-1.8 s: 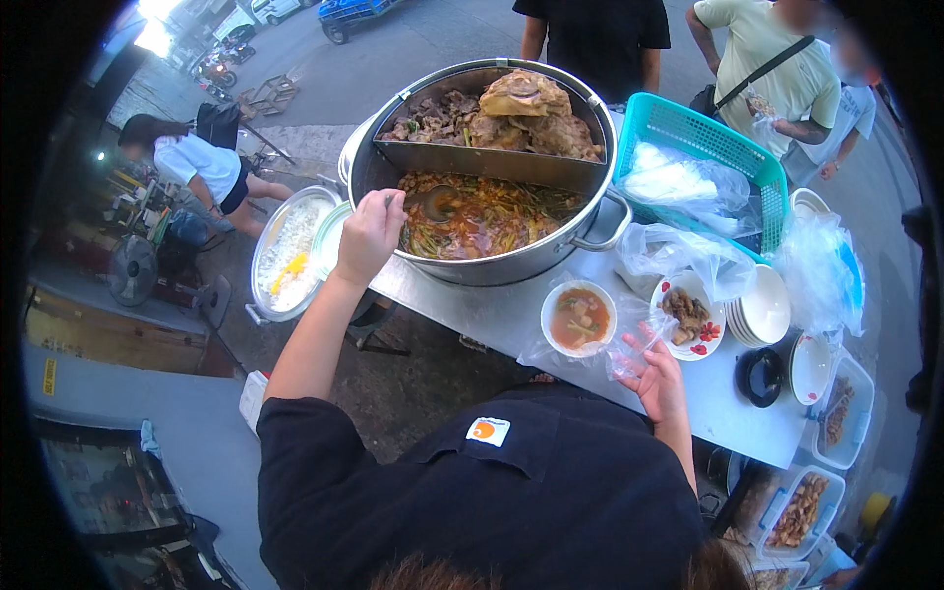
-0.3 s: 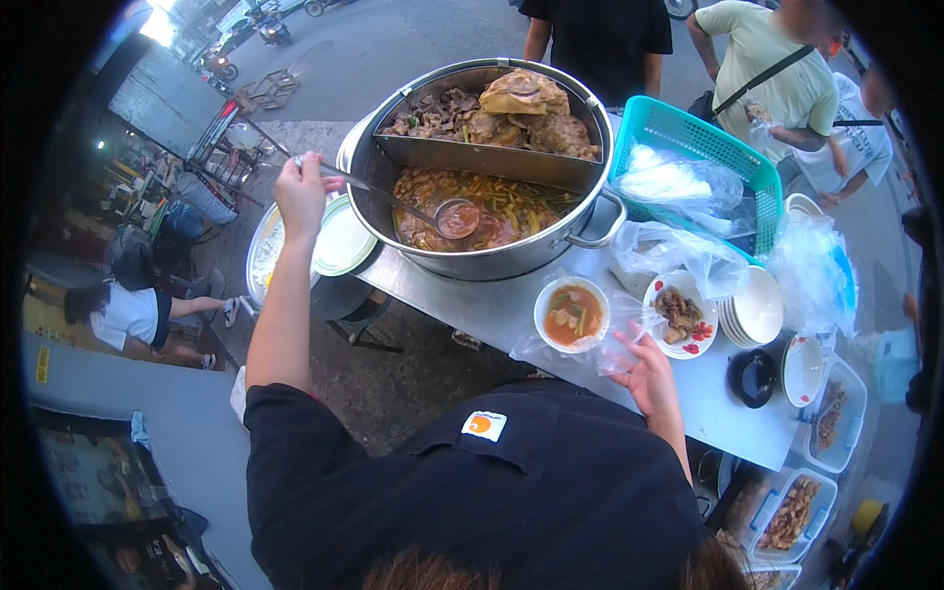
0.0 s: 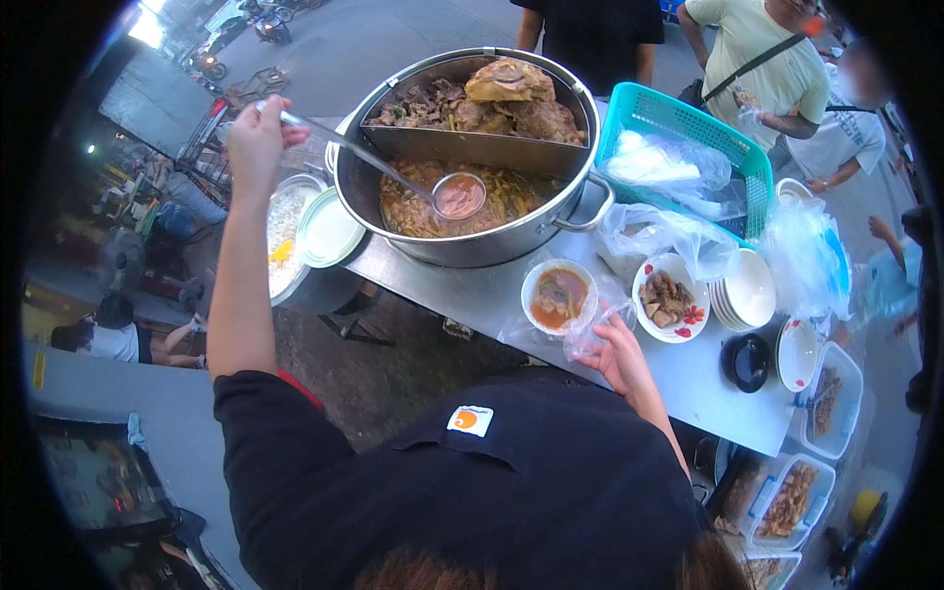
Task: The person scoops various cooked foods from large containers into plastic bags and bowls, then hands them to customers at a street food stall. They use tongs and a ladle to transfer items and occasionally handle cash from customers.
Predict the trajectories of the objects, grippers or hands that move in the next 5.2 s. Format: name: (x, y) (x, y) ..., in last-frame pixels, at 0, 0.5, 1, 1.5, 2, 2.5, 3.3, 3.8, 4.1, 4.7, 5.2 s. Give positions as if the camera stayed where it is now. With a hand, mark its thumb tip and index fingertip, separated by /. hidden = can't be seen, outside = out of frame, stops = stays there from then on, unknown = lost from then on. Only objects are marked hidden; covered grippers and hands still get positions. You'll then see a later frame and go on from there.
long steel ladle: (386, 168) (442, 155) (510, 234) (524, 305) (389, 158) (421, 186) stops
clear plastic soup bag: (563, 307) (565, 307) (565, 309) (561, 306) (563, 305) (553, 298) (552, 300) (552, 292) (553, 291) (578, 306) (753, 374)
small white bowl: (559, 296) (559, 296) (559, 296) (559, 296) (559, 296) (559, 296) (559, 296) (559, 296) (559, 296) (586, 331) (697, 384)
left hand: (275, 98)/(287, 107) (266, 25)/(284, 26) (454, 191)/(468, 195) (439, 396)/(442, 395) (278, 219)/(291, 210) (404, 282)/(404, 264) (507, 317)/(504, 303) (562, 333)/(568, 319) (553, 329)/(556, 325) (533, 362)/(549, 359) (637, 385)/(642, 384)
right hand: (598, 329)/(596, 301) (618, 328)/(620, 304) (623, 335)/(616, 300) (619, 338)/(614, 310) (590, 318)/(570, 319) (568, 309)/(544, 312) (601, 317)/(566, 331) (590, 286)/(557, 306) (590, 285)/(558, 305) (612, 283)/(596, 244) (780, 379)/(804, 355)

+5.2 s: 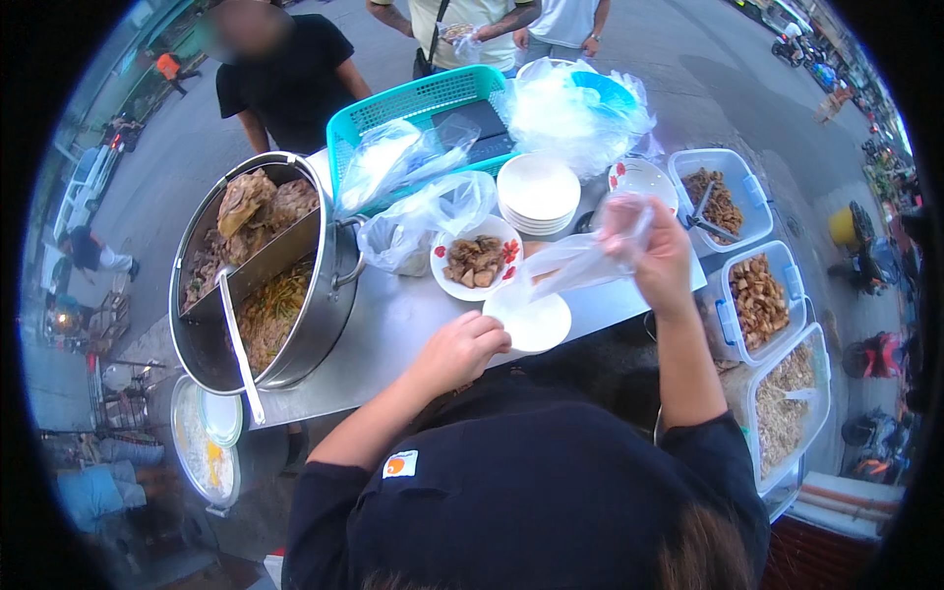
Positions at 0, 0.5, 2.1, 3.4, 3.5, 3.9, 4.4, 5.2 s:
long steel ladle: (236, 336) (236, 336) (245, 329) (214, 352) (209, 348) (194, 318) (278, 280) (208, 349)
clear plastic soup bag: (568, 265) (708, 306) (351, 341) (348, 330) (344, 327) (349, 313) (357, 323) (364, 310)
small white bowl: (528, 316) (601, 235) stops
left hand: (499, 350)/(501, 347) (578, 283)/(593, 266) (228, 339)/(226, 335) (145, 358)/(155, 355) (135, 355)/(146, 352) (89, 324)/(103, 317) (171, 233)/(185, 230) (123, 413)/(136, 403)
right hand: (600, 245)/(609, 202) (737, 269)/(746, 244) (366, 366)/(342, 269) (379, 360)/(332, 254) (367, 348)/(332, 244) (359, 329)/(336, 232) (382, 330)/(345, 228) (374, 302)/(362, 212)

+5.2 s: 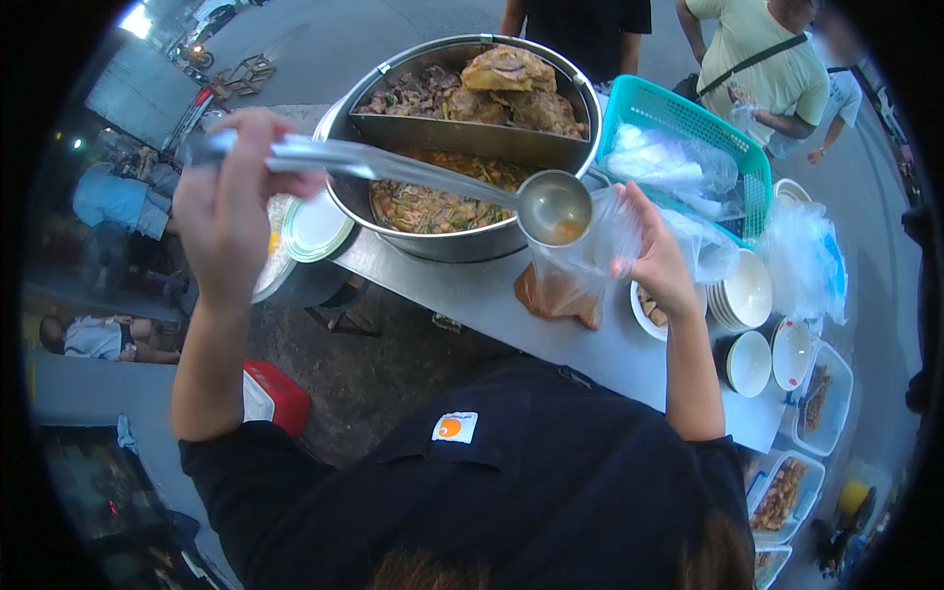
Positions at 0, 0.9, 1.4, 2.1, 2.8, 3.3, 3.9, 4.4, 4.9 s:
clear plastic soup bag: (575, 265) (566, 272) (560, 309) (576, 299) (595, 305) (586, 303) (571, 294) (578, 296) (584, 304)
left hand: (255, 155)/(282, 157) (356, 280)/(370, 253) (501, 271)/(507, 277) (503, 263)/(504, 261) (604, 283)/(612, 263) (587, 283)/(604, 270) (579, 254)/(580, 250) (567, 272)/(576, 262) (593, 291)/(594, 281)
right hand: (605, 273)/(630, 186) (606, 238)/(619, 185) (603, 293)/(605, 244) (636, 322)/(631, 294) (633, 261)/(631, 236) (561, 284)/(549, 268) (593, 279)/(580, 256) (595, 270)/(595, 269) (593, 270)/(595, 274)

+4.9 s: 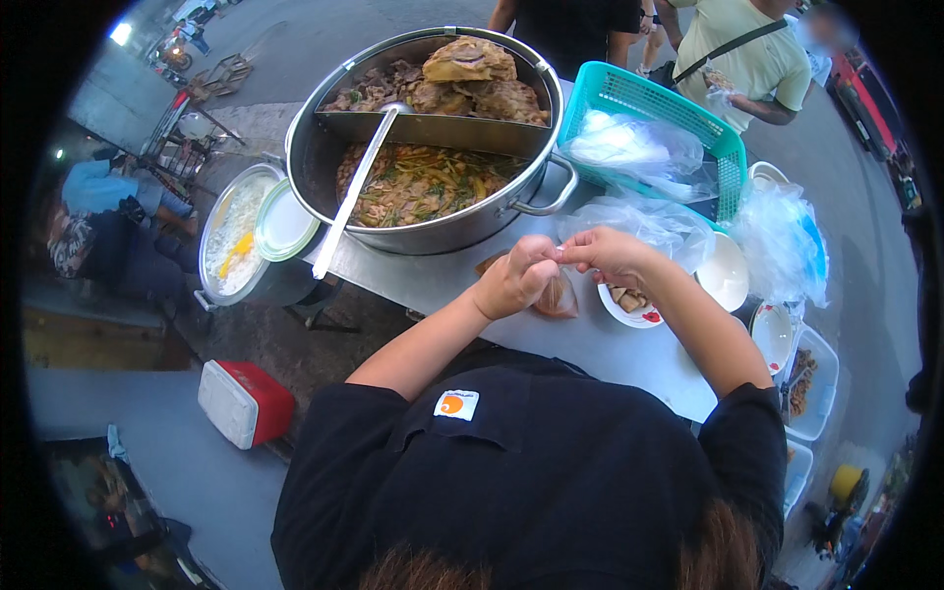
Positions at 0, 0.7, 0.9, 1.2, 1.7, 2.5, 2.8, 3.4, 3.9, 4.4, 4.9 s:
clear plastic soup bag: (549, 292) (553, 290) (555, 292) (555, 288) (542, 287) (394, 344) (501, 304) (541, 283) hidden hidden hidden
translucent white carrier bag: (640, 229) (640, 229) (640, 229) (640, 229) (640, 229) (526, 250) (523, 319) (561, 270) (574, 325) (553, 102) outside
pink banknotes: hidden hidden hidden hidden hidden outside outside outside outside outside (383, 27)
left hand: (556, 279)/(556, 268) (555, 257)/(551, 250) (550, 267)/(551, 264) (541, 278)/(548, 272) (507, 263)/(531, 252) (404, 264)/(433, 259) (587, 221)/(597, 211) (498, 284)/(500, 260) (553, 302)/(562, 292) outside (400, 36)/(369, 24)
right hand: (558, 258)/(561, 261) (566, 256)/(558, 254) (561, 261)/(557, 249) (559, 260)/(557, 239) (688, 264)/(695, 231) (596, 159)/(555, 142) (609, 266)/(584, 218) (637, 219)/(615, 180) (664, 203)/(641, 186) outside outside

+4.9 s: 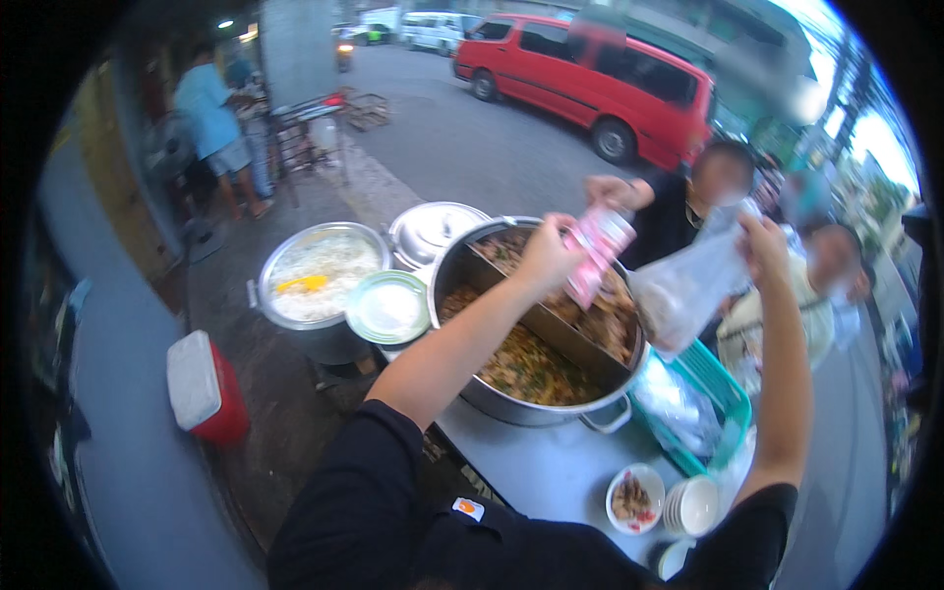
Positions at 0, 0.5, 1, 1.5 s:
translucent white carrier bag: (690, 283) (665, 247) (652, 192) hidden
pink banknotes: (594, 251) (277, 321) (103, 496) hidden
left hand: (586, 252)/(567, 220) (270, 342)/(269, 327) (124, 515)/(118, 509) (89, 504)/(87, 505)
right hand: (739, 213)/(740, 218) (709, 172)/(705, 178) (650, 141)/(655, 126) (343, 181)/(341, 137)

